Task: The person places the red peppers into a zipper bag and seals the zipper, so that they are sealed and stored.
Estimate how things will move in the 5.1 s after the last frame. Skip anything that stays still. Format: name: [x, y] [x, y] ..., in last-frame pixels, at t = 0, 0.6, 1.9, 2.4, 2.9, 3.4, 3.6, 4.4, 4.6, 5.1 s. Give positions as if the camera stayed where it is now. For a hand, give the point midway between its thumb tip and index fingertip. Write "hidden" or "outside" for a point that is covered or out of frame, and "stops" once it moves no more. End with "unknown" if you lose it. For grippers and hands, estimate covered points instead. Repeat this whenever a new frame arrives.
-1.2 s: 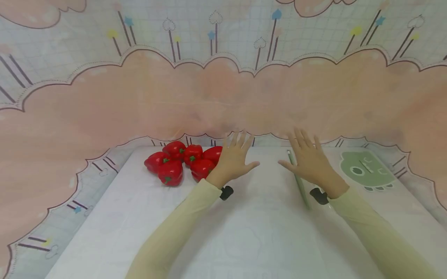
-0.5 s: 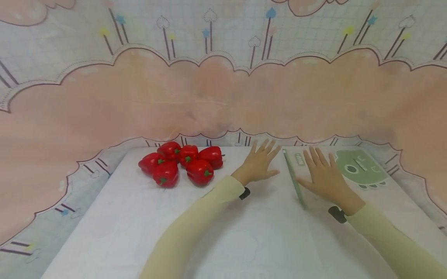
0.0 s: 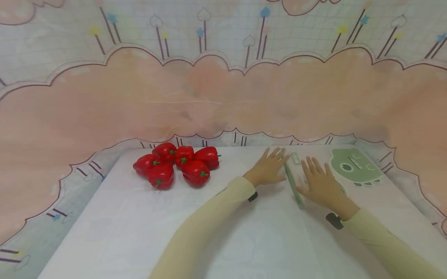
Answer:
clear zipper bag with green dinosaur print: [335, 174] [335, 174] [334, 170] [331, 169] [331, 168] [331, 169] [330, 169] [327, 169] [326, 170] [326, 175]
left hand: [284, 166] [290, 171] [290, 170] [294, 165] [294, 158] [295, 155] [295, 154] [282, 180] [278, 179] [274, 171]
right hand: [294, 174] [295, 179] [299, 187] [301, 181] [306, 178] [307, 174] [305, 171] [309, 168] [307, 167] [305, 174]

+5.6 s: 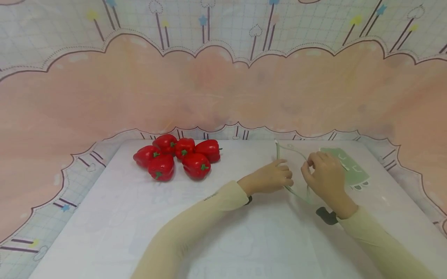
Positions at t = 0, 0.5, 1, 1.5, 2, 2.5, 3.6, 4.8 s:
left hand: [282, 185] [269, 182] [269, 183] [268, 184] [264, 180] [266, 179] [250, 171] [197, 161]
right hand: [304, 165] [307, 163] [301, 166] [303, 167] [300, 173] [302, 164] stops

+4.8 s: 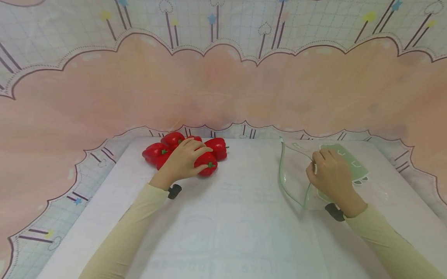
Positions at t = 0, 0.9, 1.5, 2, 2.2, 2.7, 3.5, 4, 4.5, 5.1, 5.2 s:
red bell pepper: [204, 164] [204, 164] [205, 164] [206, 165] [207, 165] [206, 165] [208, 165] [210, 167] [213, 168] [221, 165] [224, 165]
left hand: [204, 159] [191, 161] [190, 162] [193, 164] [193, 166] [195, 163] [198, 165] [200, 167] [203, 169] [212, 166] [214, 165]

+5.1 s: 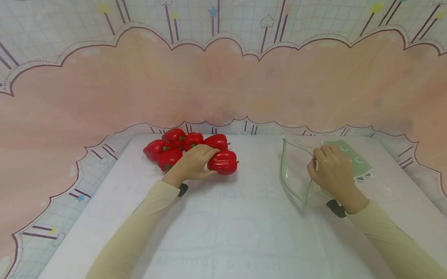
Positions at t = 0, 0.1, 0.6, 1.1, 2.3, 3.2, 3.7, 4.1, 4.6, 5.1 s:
red bell pepper: [222, 162] [225, 161] [248, 162] [271, 163] [287, 167] [288, 169] [289, 172] stops
left hand: [213, 163] [216, 162] [238, 161] [259, 162] [277, 164] [279, 167] [277, 167] [273, 167] [256, 163] [233, 162]

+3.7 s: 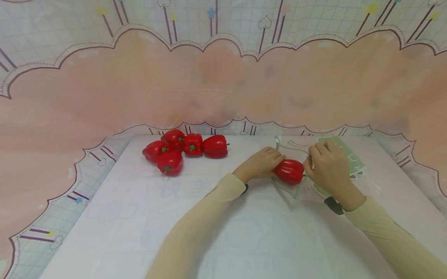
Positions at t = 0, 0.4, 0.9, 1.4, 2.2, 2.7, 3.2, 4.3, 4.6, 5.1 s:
left hand: [277, 167] [272, 167] [256, 163] [233, 162] [195, 155] [173, 159] [166, 162] [161, 163] [165, 162] [166, 163]

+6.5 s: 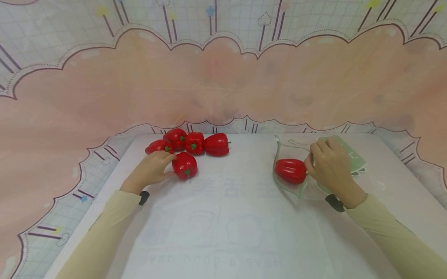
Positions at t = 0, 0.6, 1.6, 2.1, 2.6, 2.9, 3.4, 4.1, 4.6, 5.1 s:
red bell pepper: [185, 166] [190, 167] [197, 168] [197, 168] [197, 169] [199, 169] [207, 166] [233, 159] [253, 161] [264, 164]
left hand: [171, 168] [178, 169] [189, 169] [188, 169] [187, 170] [190, 169] [198, 168] [223, 160] [243, 161] [254, 163]

